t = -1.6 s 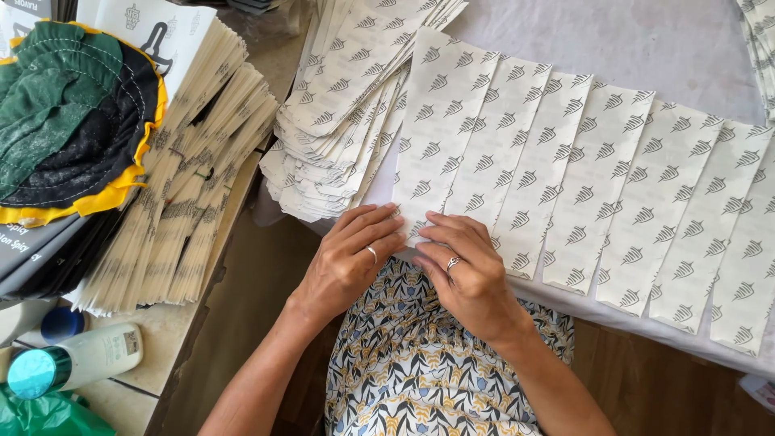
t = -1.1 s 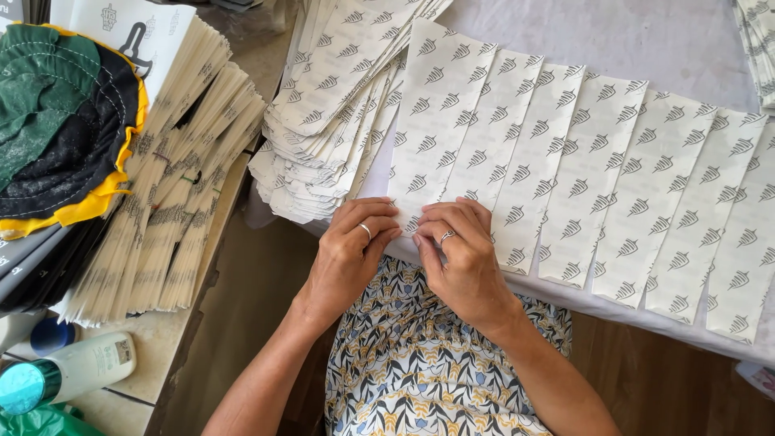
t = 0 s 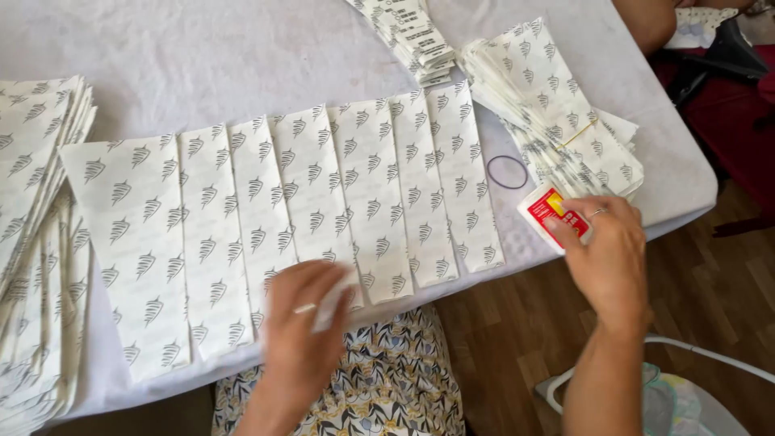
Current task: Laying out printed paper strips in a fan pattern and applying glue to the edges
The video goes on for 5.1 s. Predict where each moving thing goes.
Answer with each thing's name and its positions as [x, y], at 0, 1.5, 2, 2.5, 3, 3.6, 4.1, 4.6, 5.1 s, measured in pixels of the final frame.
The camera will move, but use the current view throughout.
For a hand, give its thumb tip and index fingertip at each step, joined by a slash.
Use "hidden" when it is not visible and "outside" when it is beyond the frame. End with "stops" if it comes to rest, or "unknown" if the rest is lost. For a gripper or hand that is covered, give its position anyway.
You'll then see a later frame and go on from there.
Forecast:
white glue bottle with red label and nozzle: [555, 219] [539, 257] [533, 258] [567, 258] [574, 254] [600, 258] [516, 258] [525, 259] [490, 264]
left hand: [351, 292]/[344, 268] [477, 282]/[477, 253] [480, 282]/[478, 256] [485, 259]/[479, 255] [453, 270]/[476, 250] [449, 256]/[470, 240] [435, 294]/[427, 268] [441, 289]/[429, 266] [421, 264]/[432, 267]
right hand: [553, 221]/[567, 204] [529, 271]/[560, 250] [520, 275]/[556, 251] [562, 268]/[595, 249] [571, 264]/[605, 247] [597, 266]/[628, 241] [511, 270]/[536, 250] [520, 276]/[554, 253] [480, 282]/[513, 255]

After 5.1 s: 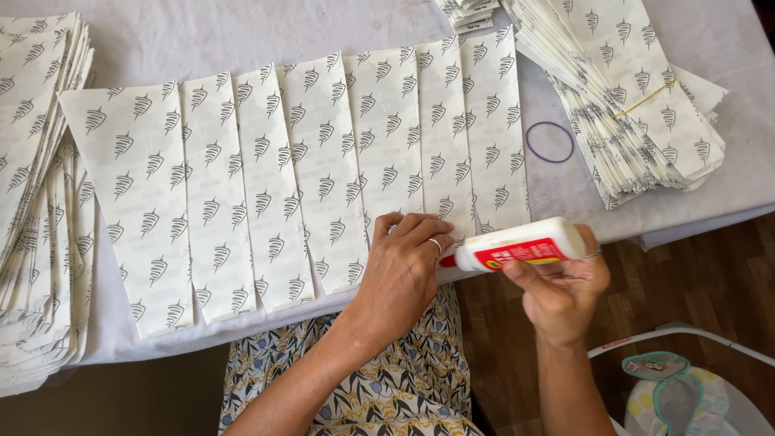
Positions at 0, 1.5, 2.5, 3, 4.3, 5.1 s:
white glue bottle with red label and nozzle: [518, 247] [487, 254] [429, 257] [442, 254] [353, 273] [351, 275]
left hand: [439, 243]/[450, 247] [395, 269]/[396, 255] [342, 301]/[333, 277] [340, 292]/[331, 275] [280, 324]/[265, 295] [262, 295]/[269, 291]
right hand: [503, 266]/[546, 239] [480, 273]/[520, 244] [416, 277]/[453, 241] [437, 274]/[472, 241] [342, 299]/[371, 257] [341, 297]/[366, 261]

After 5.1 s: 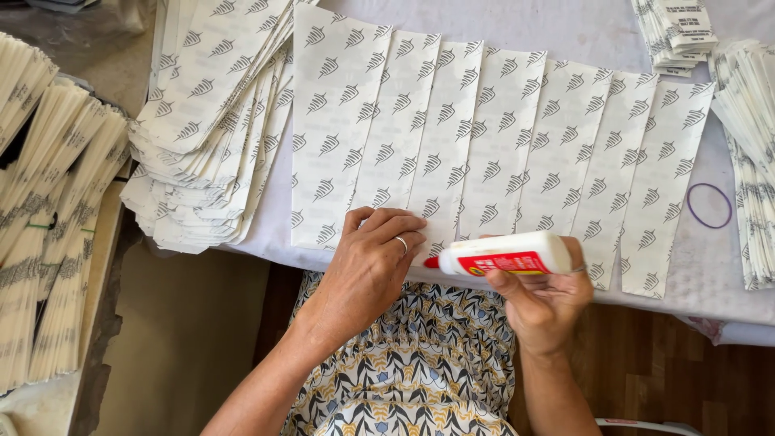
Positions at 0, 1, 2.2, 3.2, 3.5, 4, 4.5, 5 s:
white glue bottle with red label and nozzle: [503, 257] [455, 236] [469, 238] [365, 217] [415, 221] [383, 223] [632, 245] outside
left hand: [419, 245]/[423, 244] [366, 263]/[362, 241] [342, 234]/[363, 240] [301, 257]/[302, 233] [305, 238]/[304, 228] [281, 226]/[301, 232] [308, 228]/[329, 222] [553, 279]/[568, 257]
right hand: [483, 274]/[526, 249] [447, 255]/[481, 228] [463, 253]/[502, 224] [358, 238]/[385, 205] [410, 238]/[442, 208] [376, 241]/[404, 208] [639, 264]/[650, 263] outside

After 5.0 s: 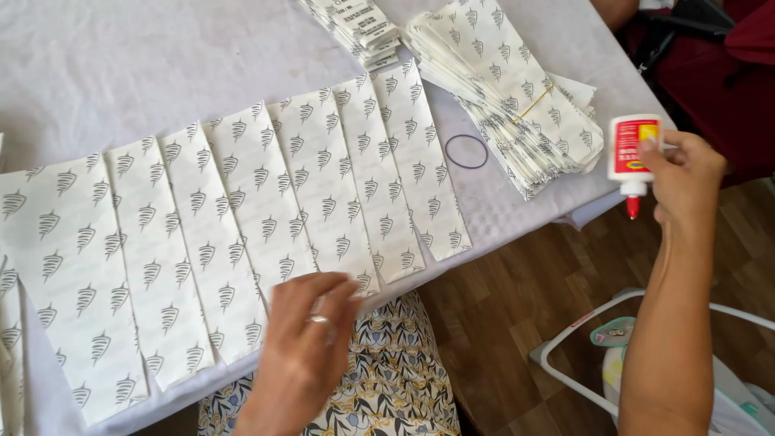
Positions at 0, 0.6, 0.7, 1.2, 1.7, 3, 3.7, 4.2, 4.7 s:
white glue bottle with red label and nozzle: [634, 153] [651, 152] stops
left hand: [362, 305]/[355, 284] [454, 255]/[456, 244] [458, 254]/[457, 244] [461, 254]/[453, 250] [449, 258]/[458, 261] [448, 269]/[449, 263] [470, 255]/[455, 259] [470, 257]/[456, 265] [470, 257]/[455, 265]
right hand: [642, 141]/[653, 133] [493, 251]/[494, 235] [486, 249]/[483, 234] [490, 244]/[488, 234] [492, 246]/[491, 246] [489, 237]/[488, 225] [494, 238]/[490, 230] stops

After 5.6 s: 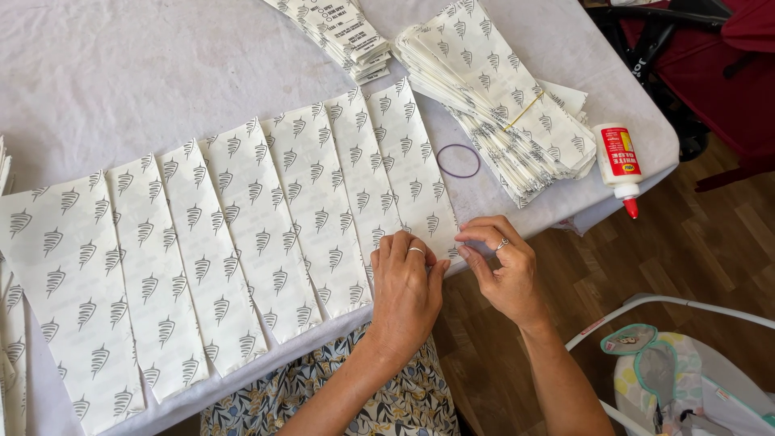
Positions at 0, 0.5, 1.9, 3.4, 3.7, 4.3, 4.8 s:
left hand: [445, 263]/[432, 273] [445, 263]/[433, 257] [420, 286]/[435, 267] [378, 293]/[375, 284] [379, 296]/[376, 291] [375, 296]/[381, 294] [376, 289]/[376, 283]
right hand: [460, 243]/[455, 238] [458, 243]/[455, 237] [467, 237]/[463, 236] [408, 287]/[401, 278] [413, 285]/[405, 279] [416, 285]/[408, 283] [408, 278]/[413, 280]

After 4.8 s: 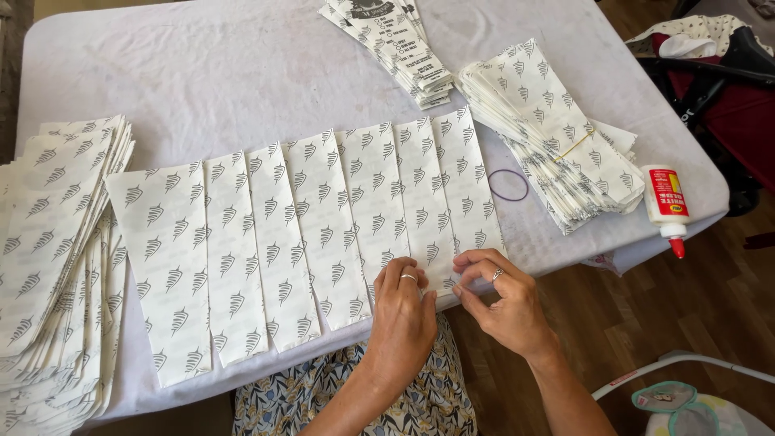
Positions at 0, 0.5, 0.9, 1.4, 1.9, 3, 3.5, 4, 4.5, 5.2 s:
left hand: [424, 292]/[425, 286] [414, 297]/[423, 279] [425, 291]/[428, 279] [379, 314]/[380, 297] [381, 310]/[378, 299] [369, 319]/[382, 312] [385, 308]/[385, 310] [382, 310]/[375, 300] [390, 304]/[376, 298] [375, 314]/[378, 299]
right hand: [456, 285]/[462, 286] [457, 275]/[453, 270] [444, 280]/[452, 268] [424, 304]/[419, 286] [410, 303]/[408, 293] [417, 305]/[410, 306] [411, 301]/[411, 301] [391, 302]/[400, 283] [405, 290]/[402, 283] [398, 299]/[403, 286]

